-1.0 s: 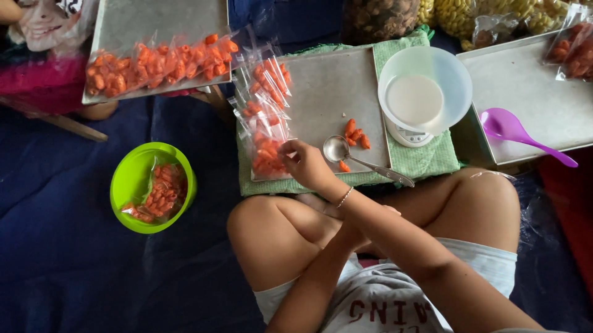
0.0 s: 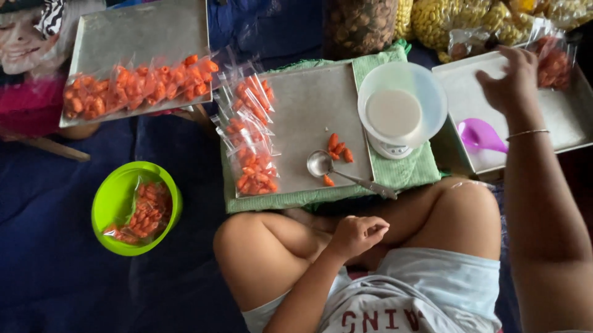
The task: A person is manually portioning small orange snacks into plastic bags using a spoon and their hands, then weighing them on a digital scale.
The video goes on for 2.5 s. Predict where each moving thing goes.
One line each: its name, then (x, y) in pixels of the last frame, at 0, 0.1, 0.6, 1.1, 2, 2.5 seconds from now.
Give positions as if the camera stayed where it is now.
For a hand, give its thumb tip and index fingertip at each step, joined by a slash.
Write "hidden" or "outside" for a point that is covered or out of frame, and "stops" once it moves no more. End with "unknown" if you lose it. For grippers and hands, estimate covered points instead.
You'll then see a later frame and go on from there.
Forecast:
small clear bag of orange snacks: (549, 61) (549, 61) (545, 51) (545, 48) (349, 173) (346, 193)
left hand: (383, 231)/(384, 227) (383, 230)/(383, 226) (381, 226)/(381, 222) (382, 226)/(383, 221) (370, 176)/(343, 149) (364, 220)/(351, 190)
right hand: (475, 75)/(496, 49) (496, 81)/(521, 59) (514, 78)/(539, 49) (526, 74)/(562, 57) (352, 223)/(357, 178) (359, 199)/(371, 155)

